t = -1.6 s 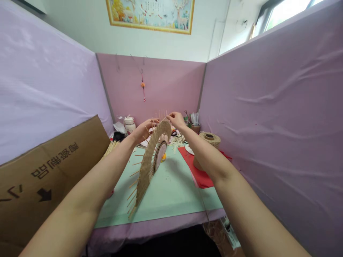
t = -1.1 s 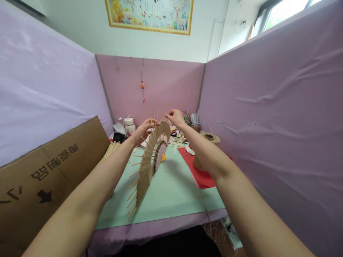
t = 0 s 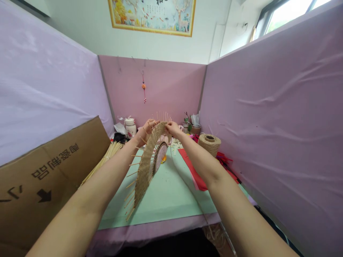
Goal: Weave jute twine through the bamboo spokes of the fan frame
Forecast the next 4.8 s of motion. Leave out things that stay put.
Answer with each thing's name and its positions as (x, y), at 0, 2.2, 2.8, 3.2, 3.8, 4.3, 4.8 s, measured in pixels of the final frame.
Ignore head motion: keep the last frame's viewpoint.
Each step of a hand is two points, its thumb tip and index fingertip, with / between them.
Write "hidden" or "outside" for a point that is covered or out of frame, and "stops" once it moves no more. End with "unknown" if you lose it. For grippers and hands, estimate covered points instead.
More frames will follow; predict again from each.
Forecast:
woven bamboo fan frame: (151, 153) (122, 119) (160, 147) (158, 150) (157, 154) (156, 155) (160, 156)
jute twine strand: (171, 143) (202, 199) (212, 213) (202, 214) (201, 214) (201, 210) (203, 194)
left hand: (157, 122)/(156, 123) (122, 61)/(123, 68) (160, 106)/(159, 108) (155, 121)/(158, 116) (162, 135)/(165, 130) (164, 137)/(162, 133) (166, 138)/(162, 133)
right hand: (164, 126)/(165, 129) (171, 104)/(175, 107) (199, 163)/(203, 160) (187, 162)/(191, 161) (184, 160)/(189, 157) (190, 162)/(197, 159) (198, 156)/(205, 153)

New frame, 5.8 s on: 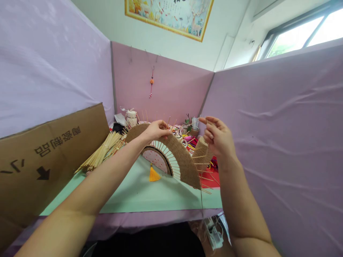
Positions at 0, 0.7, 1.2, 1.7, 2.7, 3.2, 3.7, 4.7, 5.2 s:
woven bamboo fan frame: (164, 151) (165, 150) (164, 148) (159, 144) (163, 146) (163, 147) (164, 143) (157, 134) (157, 134)
jute twine strand: (203, 164) (215, 175) (210, 203) (208, 208) (221, 186) (212, 164) (206, 166) (186, 161) (184, 161)
left hand: (173, 133)/(168, 129) (173, 133)/(168, 129) (173, 132)/(170, 127) (178, 147)/(183, 136) (188, 146)/(185, 141) (189, 145)/(186, 140) (187, 132)/(184, 134) (174, 142)/(182, 138) (179, 147)/(183, 142)
right hand: (206, 125)/(208, 120) (208, 136)/(206, 138) (194, 161)/(193, 164) (190, 163)/(188, 162) (214, 152)/(211, 154) (214, 167)/(211, 168) (209, 167)/(205, 164) (186, 166)/(183, 158) (186, 167)/(183, 158)

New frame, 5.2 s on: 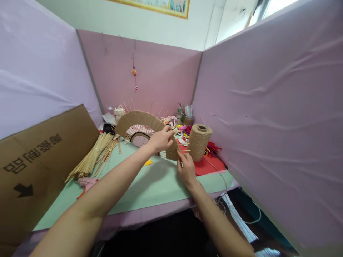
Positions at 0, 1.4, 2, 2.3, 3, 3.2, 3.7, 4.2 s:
woven bamboo fan frame: (146, 130) (148, 132) (153, 129) stops
jute twine strand: (178, 153) (186, 162) (183, 163) (183, 162) (191, 163) (189, 164) (183, 165) (182, 166)
left hand: (171, 139)/(175, 134) (181, 144)/(175, 134) (177, 153)/(183, 148) (184, 156)/(186, 154) (187, 158)/(185, 158) (186, 158)/(185, 158) (178, 159)/(176, 151) (181, 162)/(181, 162)
right hand: (180, 159)/(177, 150) (188, 166)/(184, 162) (183, 167)/(179, 161) (184, 168)/(180, 161) (196, 168)/(191, 163) (194, 167)/(189, 164) (182, 170)/(180, 168) (183, 171)/(180, 172)

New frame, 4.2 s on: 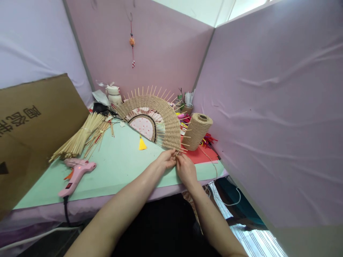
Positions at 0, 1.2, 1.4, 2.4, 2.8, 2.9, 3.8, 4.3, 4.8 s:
woven bamboo fan frame: (148, 114) (148, 115) (149, 115) (150, 119) (150, 122) (150, 122) (149, 128) (150, 132) (150, 132)
jute twine strand: (177, 153) (186, 149) (186, 147) (182, 143) (182, 143) (183, 144) (182, 144) (176, 144) (175, 146)
left hand: (177, 149)/(177, 149) (184, 151)/(181, 148) (183, 150)/(180, 149) (175, 144)/(180, 146) (176, 144)/(180, 145) (178, 145)/(179, 145) (169, 152)/(174, 153) (168, 159)/(171, 162) (164, 151)/(161, 150)
right hand: (178, 158)/(174, 159) (189, 148)/(189, 151) (190, 147)/(188, 148) (179, 140)/(180, 144) (183, 142)/(183, 145) (185, 142)/(185, 144) (185, 139)/(185, 143) (174, 141)/(175, 145) (175, 142)/(175, 145)

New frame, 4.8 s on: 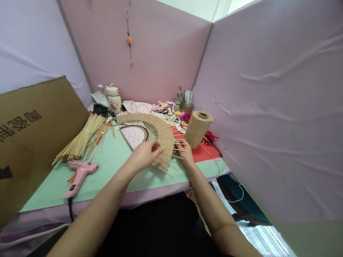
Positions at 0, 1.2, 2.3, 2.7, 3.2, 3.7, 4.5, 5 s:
woven bamboo fan frame: (151, 132) (143, 134) (140, 136) (141, 136) (139, 136) (139, 142) (134, 145) (133, 146)
jute twine strand: (176, 145) (190, 172) (178, 169) (184, 163) (176, 158) (171, 164) (165, 145) (160, 145)
left hand: (166, 151)/(162, 150) (173, 151)/(162, 133) (158, 142)/(149, 133) (160, 145)/(150, 137) (159, 146)/(148, 138) (144, 130)/(133, 118) (145, 128)/(137, 112) (143, 128)/(135, 113)
right hand: (175, 141)/(176, 144) (170, 145)/(176, 150) (160, 134)/(162, 136) (170, 132)/(173, 130) (166, 122)/(170, 121) (148, 126)/(146, 122) (147, 99)/(154, 93) (149, 114)/(152, 115)

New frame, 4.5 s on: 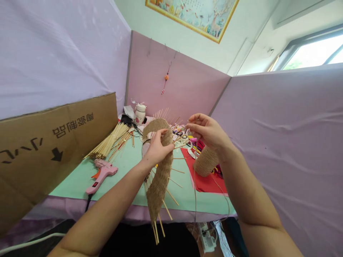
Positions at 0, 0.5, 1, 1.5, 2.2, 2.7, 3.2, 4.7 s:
woven bamboo fan frame: (159, 157) (158, 158) (163, 153) (168, 149) (164, 154) (164, 154) (163, 155) (166, 158)
jute twine strand: (192, 164) (180, 163) (182, 175) (183, 189) (174, 118) (172, 116) (173, 144) (181, 141)
right hand: (187, 125)/(191, 121) (177, 134)/(178, 135) unknown

